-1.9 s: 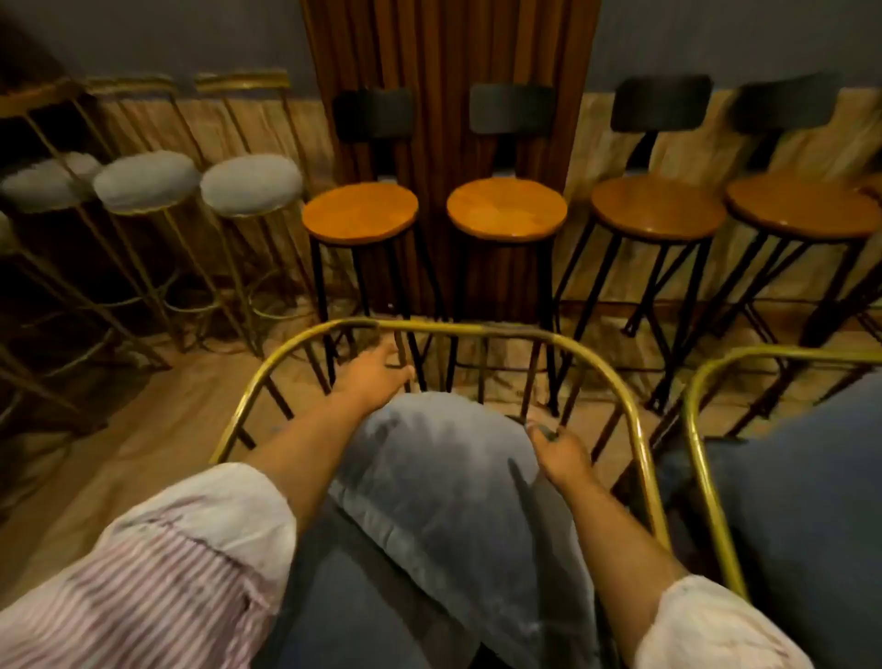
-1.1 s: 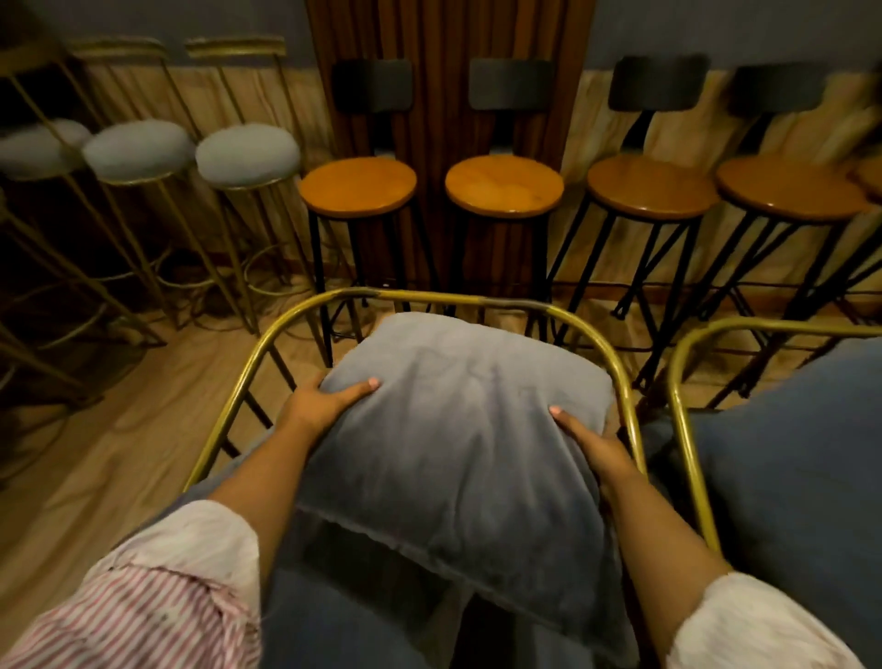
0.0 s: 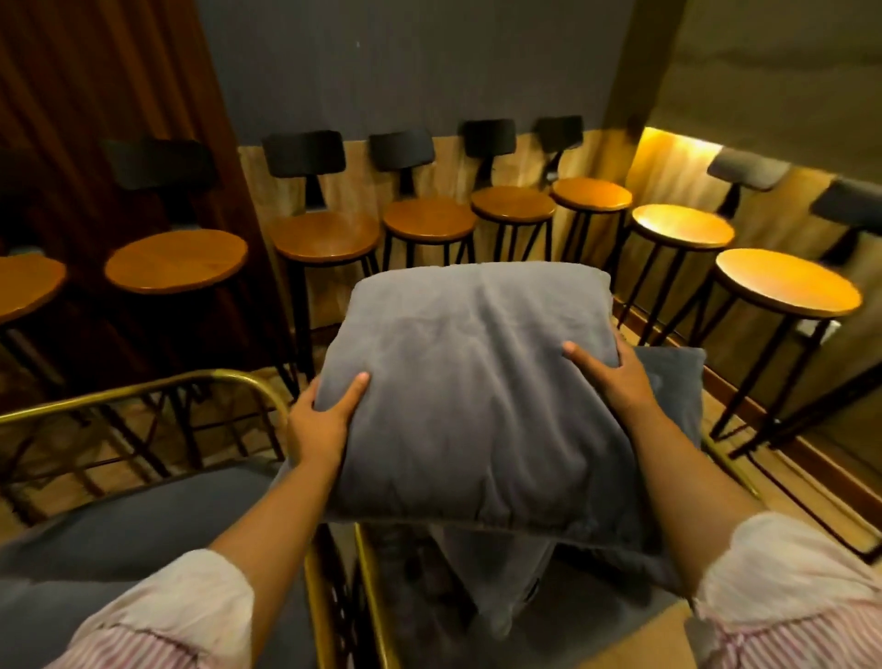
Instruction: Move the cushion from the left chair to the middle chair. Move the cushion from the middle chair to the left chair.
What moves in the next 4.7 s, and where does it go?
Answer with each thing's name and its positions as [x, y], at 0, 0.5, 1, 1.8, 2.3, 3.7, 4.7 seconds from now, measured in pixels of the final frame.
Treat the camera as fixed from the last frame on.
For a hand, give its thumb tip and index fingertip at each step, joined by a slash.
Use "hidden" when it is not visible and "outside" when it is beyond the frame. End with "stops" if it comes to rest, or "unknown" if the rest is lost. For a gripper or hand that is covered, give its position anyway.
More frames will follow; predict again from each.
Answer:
grey velvet cushion: [485, 400] [493, 417] [484, 407] [484, 407] [484, 407] [484, 407] [483, 435]
grey velvet cushion: [90, 593] [90, 593] [90, 593] outside outside outside hidden
left hand: [365, 377]/[340, 373] [411, 413]/[371, 394] [367, 496]/[338, 460] outside outside outside [410, 352]/[379, 347]
right hand: [566, 342]/[603, 313] [531, 369]/[582, 340] [451, 461]/[469, 432] [40, 656]/[97, 659] outside/[185, 663] [138, 646]/[165, 664] [516, 319]/[573, 304]

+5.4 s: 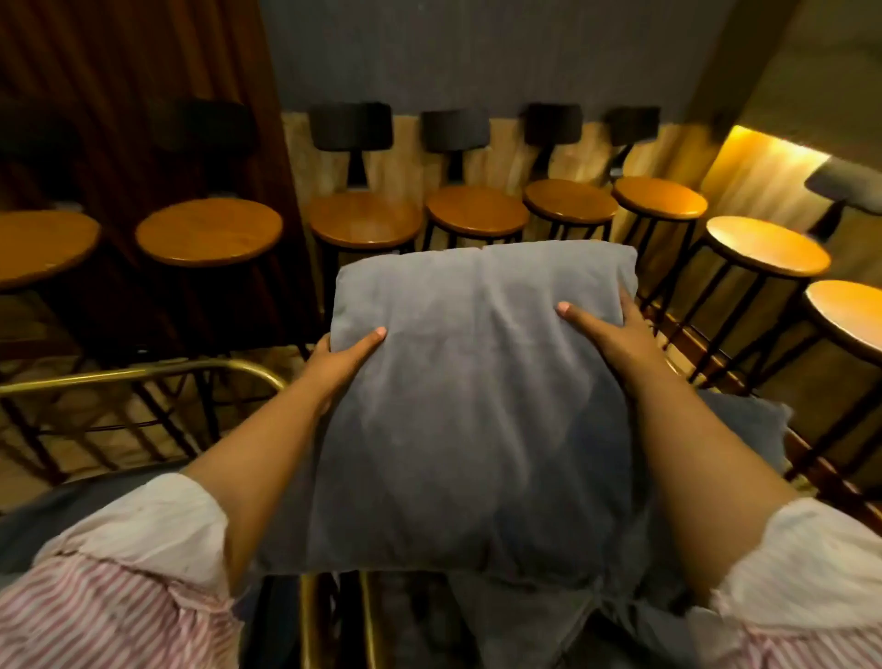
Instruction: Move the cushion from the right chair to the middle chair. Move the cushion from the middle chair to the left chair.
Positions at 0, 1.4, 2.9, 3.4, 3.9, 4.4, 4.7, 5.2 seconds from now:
grey velvet cushion: [475, 414] [130, 429] stops
grey velvet cushion: [524, 621] [524, 621] [524, 621] [547, 478] [584, 506] outside outside outside
left hand: [382, 326]/[342, 328] outside [480, 505]/[454, 509] [464, 471]/[425, 490] [462, 477]/[427, 505] [430, 536]/[339, 523] outside/[49, 626] outside
right hand: [565, 298]/[615, 272] [131, 446]/[205, 378] [619, 497]/[639, 452] [559, 396]/[592, 367] [604, 415]/[629, 384] [718, 502]/[721, 423] [483, 573]/[531, 468] outside/[204, 580]

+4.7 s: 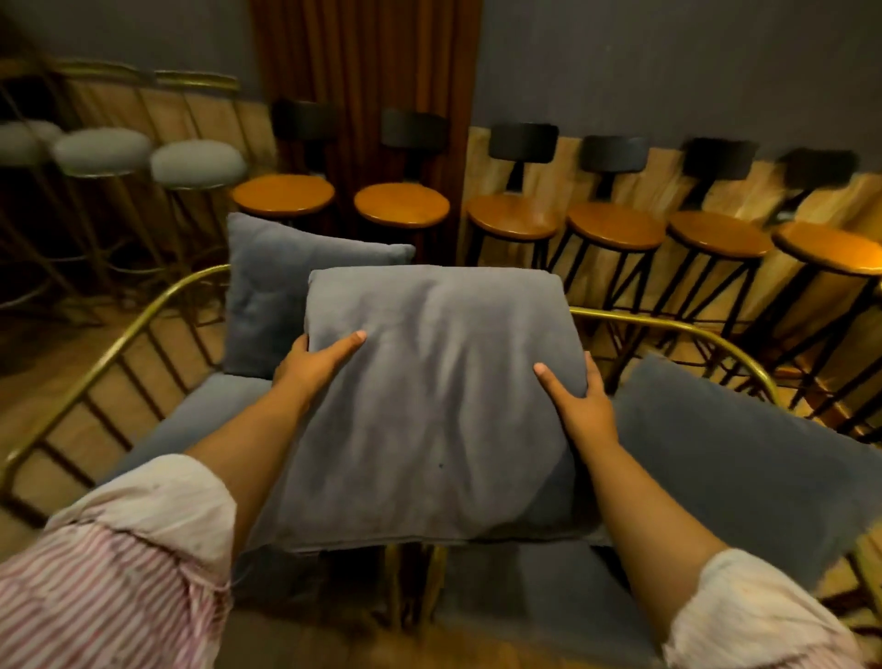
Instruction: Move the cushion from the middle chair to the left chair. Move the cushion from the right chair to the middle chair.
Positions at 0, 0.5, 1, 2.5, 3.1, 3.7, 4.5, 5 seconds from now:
grey velvet cushion: [434, 407] [284, 439] [288, 462] hidden hidden hidden [240, 446] [240, 446]
grey velvet cushion: [744, 476] [744, 476] [744, 476] [685, 496] [651, 499] [587, 540] [601, 543] [606, 481]
left hand: [360, 327]/[324, 334] [179, 377]/[138, 353] [235, 401]/[188, 380] [642, 407]/[602, 403] [621, 415]/[568, 412] [551, 460]/[503, 468] [562, 483]/[536, 476] [377, 405]/[354, 393]
right hand: [535, 361]/[584, 347] [314, 392]/[370, 374] [311, 432]/[340, 402] [776, 477]/[861, 503] [762, 460]/[802, 460] [688, 484]/[709, 487] [653, 493]/[672, 495] [451, 417]/[456, 413]

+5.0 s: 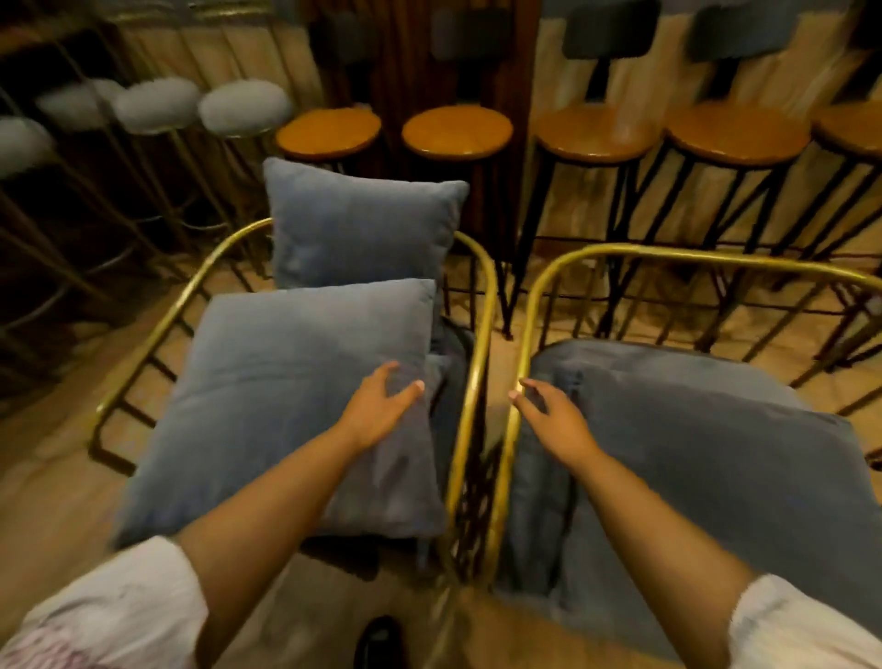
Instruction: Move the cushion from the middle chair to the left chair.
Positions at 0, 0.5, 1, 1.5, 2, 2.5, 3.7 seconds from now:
grey velvet cushion: [296, 407] [355, 439] [363, 418] [428, 374] [614, 426] [682, 294] [675, 317]
left hand: [419, 384]/[395, 366] [198, 341]/[179, 347] [171, 322]/[168, 353] [242, 266]/[244, 292] [582, 329]/[513, 339] [680, 232]/[618, 222] [658, 310]/[614, 288]
right hand: [508, 398]/[516, 390] [348, 346]/[412, 336] [348, 329]/[393, 329] [506, 324]/[548, 323] outside outside [822, 319]/[861, 328]

